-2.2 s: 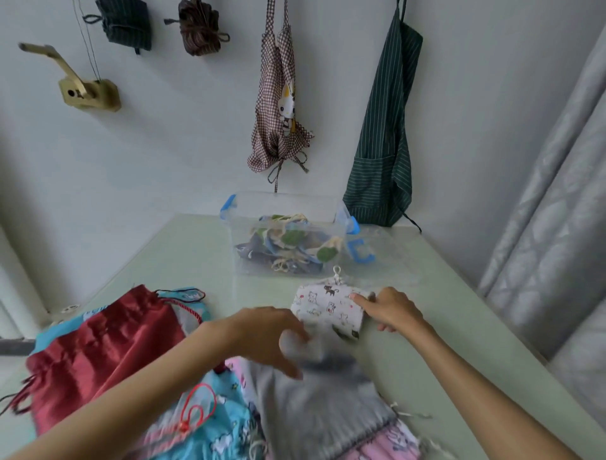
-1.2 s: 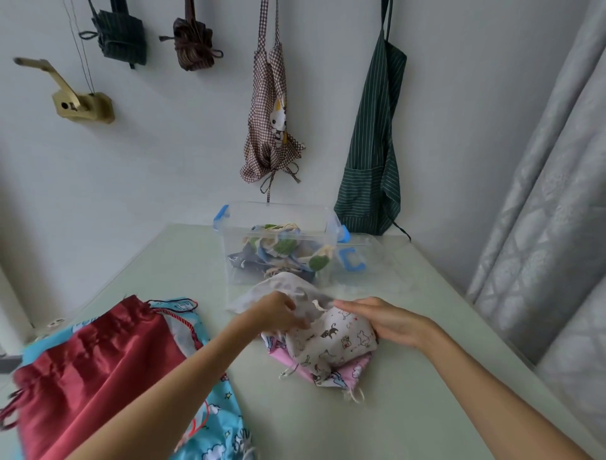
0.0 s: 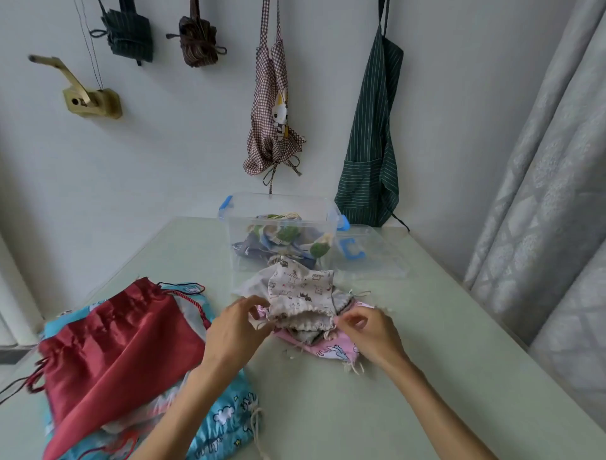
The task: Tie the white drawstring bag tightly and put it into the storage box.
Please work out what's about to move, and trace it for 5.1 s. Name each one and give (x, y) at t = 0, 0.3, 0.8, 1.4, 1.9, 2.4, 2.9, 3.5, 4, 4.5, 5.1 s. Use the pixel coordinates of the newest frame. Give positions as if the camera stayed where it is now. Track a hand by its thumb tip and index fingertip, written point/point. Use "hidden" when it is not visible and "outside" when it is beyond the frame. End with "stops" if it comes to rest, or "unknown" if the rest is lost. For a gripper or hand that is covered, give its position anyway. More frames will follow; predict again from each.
white patterned drawstring bag: (301, 296) (299, 294) (304, 297) (308, 297) (317, 289) (312, 288) (303, 299) (301, 292) (300, 294) (314, 317) (316, 309)
left hand: (276, 320)/(270, 300) (275, 323)/(270, 317) (257, 314)/(256, 314) (299, 328)/(293, 324) (313, 290)/(311, 297) (295, 279)/(296, 278) (288, 281)/(292, 297) (278, 257)/(295, 260) (273, 255)/(287, 257) (325, 307)/(331, 317) (313, 283)/(317, 303)
right hand: (332, 320)/(338, 327) (322, 323)/(332, 334) (371, 314)/(374, 326) (336, 330)/(340, 318) (327, 283)/(330, 301) (328, 276)/(333, 287) (307, 301)/(313, 282) (309, 289)/(311, 282) (310, 307)/(313, 309) (338, 279)/(358, 306) (323, 297)/(319, 297)

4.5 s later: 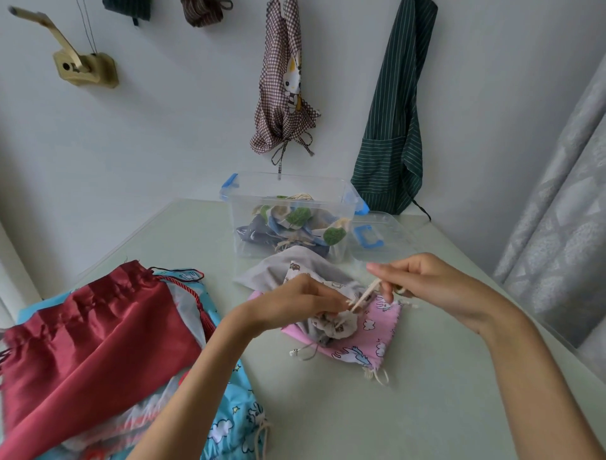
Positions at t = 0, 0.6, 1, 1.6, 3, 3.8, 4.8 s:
white patterned drawstring bag: (331, 313) (334, 304) (339, 302) (331, 292) (325, 304) (327, 299) (331, 291)
left hand: (344, 301)/(350, 313) (331, 271)/(335, 296) (332, 280)/(344, 290) (325, 279)/(330, 272) (333, 273)/(324, 276) (331, 252)/(337, 262) (317, 246)/(319, 262)
right hand: (364, 267)/(388, 302) (342, 289)/(337, 288) (365, 262)/(373, 286) (356, 337)/(347, 326) (331, 281)/(328, 272) (336, 260)/(319, 266) (361, 261)/(375, 271)

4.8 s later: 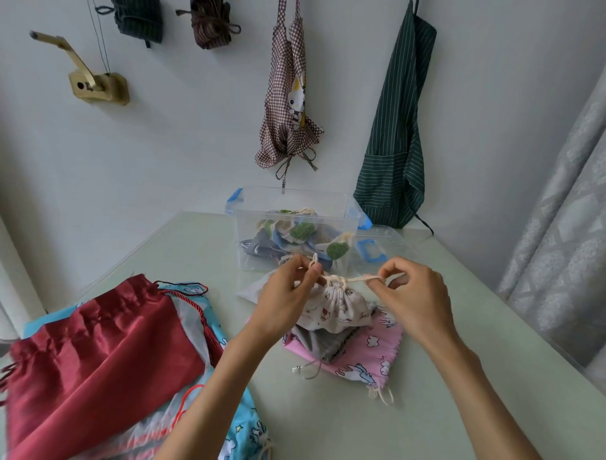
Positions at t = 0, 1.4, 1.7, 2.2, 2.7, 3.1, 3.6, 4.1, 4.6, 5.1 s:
white patterned drawstring bag: (334, 307) (336, 319) (338, 319) (333, 314) (343, 336) (343, 336) (341, 337) (332, 314) stops
left hand: (321, 262)/(323, 277) (326, 274)/(331, 288) (331, 266)/(342, 275) (318, 265)/(331, 271) (355, 301)/(359, 319) (354, 300)/(350, 326) (345, 306)/(350, 323) (337, 292)/(340, 285) (339, 297)/(342, 288) (331, 286)/(333, 277)
right hand: (364, 277)/(378, 287) (339, 289)/(342, 279) (354, 270)/(352, 259) (353, 294)/(355, 297) (359, 264)/(379, 299) (346, 272)/(338, 264) (357, 291)/(356, 298) (358, 314)/(363, 319) (342, 297)/(330, 290) (336, 302)/(337, 300)

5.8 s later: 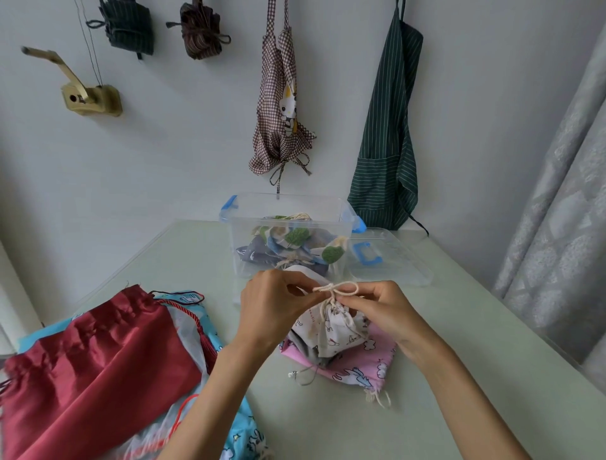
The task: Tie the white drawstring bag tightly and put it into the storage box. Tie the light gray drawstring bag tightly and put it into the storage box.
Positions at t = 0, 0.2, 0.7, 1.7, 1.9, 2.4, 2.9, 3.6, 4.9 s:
white patterned drawstring bag: (331, 324) (328, 320) (334, 314) (339, 347) (339, 333) (312, 164) (303, 230) (294, 232) (294, 232)
light gray drawstring bag: (305, 341) (305, 341) (305, 341) (305, 341) (305, 341) (305, 341) (305, 341) (306, 301) (301, 315)
left hand: (334, 292)/(327, 293) (328, 287)/(330, 284) (328, 289)/(329, 289) (308, 320)/(307, 304) (312, 305)/(307, 293) (289, 141)/(286, 146) (294, 205)/(283, 217) (338, 319)/(317, 324) (247, 325)/(247, 340)
right hand: (332, 296)/(325, 287) (334, 281)/(335, 286) (344, 277)/(338, 283) (343, 367)/(323, 314) (360, 339)/(340, 311) (346, 165)/(326, 138) (317, 210)/(312, 226) (361, 333)/(330, 317) (420, 305)/(417, 315)

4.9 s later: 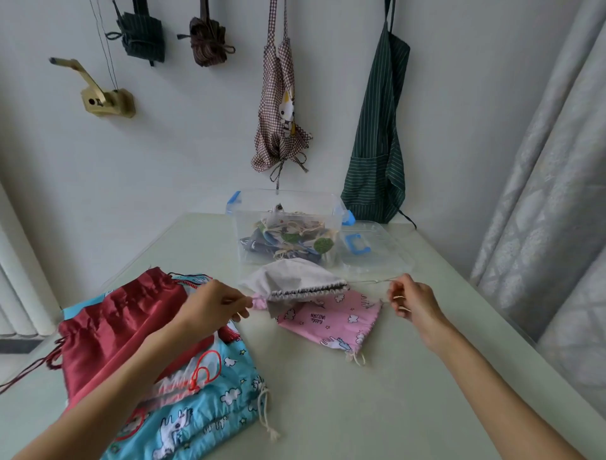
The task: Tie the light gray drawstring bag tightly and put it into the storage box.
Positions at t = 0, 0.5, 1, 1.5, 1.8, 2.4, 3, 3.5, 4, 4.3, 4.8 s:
light gray drawstring bag: (292, 285) (292, 293) (290, 284) (290, 285) (297, 289) (297, 285) (289, 286) (275, 288) (284, 283) (287, 278) (299, 277)
left hand: (251, 300)/(251, 312) (224, 299)/(232, 290) (293, 311)/(286, 315) (269, 315)/(266, 315) (273, 294)/(270, 299) (297, 295)/(293, 282) (281, 284)/(275, 280) (290, 317)/(304, 312) (289, 280)/(298, 287) (284, 253)/(288, 257) (302, 254)/(308, 264)
right hand: (394, 285)/(390, 293) (420, 323)/(418, 321) (320, 310)/(324, 320) (334, 298)/(335, 315) (334, 304)/(338, 301) (305, 275)/(303, 276) (289, 304)/(292, 300) (293, 309)/(295, 299) (307, 291)/(307, 285) (310, 274)/(311, 277) (319, 286)/(319, 294)

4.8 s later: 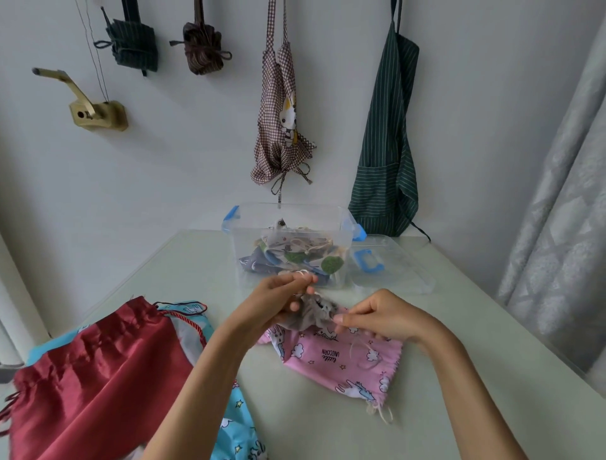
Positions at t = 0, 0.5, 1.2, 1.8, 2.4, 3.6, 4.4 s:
light gray drawstring bag: (309, 313) (302, 313) (309, 321) (305, 325) (306, 319) (305, 314) (311, 323)
left hand: (311, 278)/(318, 290) (350, 335)/(358, 339) (330, 297)/(322, 327) (323, 290)/(324, 317) (327, 300)/(326, 307) (321, 285)/(323, 285) (327, 295)/(326, 294)
right hand: (332, 318)/(332, 328) (342, 275)/(371, 307) (337, 312)/(326, 314) (330, 306)/(324, 285) (329, 324)/(330, 326) (350, 276)/(350, 278) (345, 292)/(329, 276)

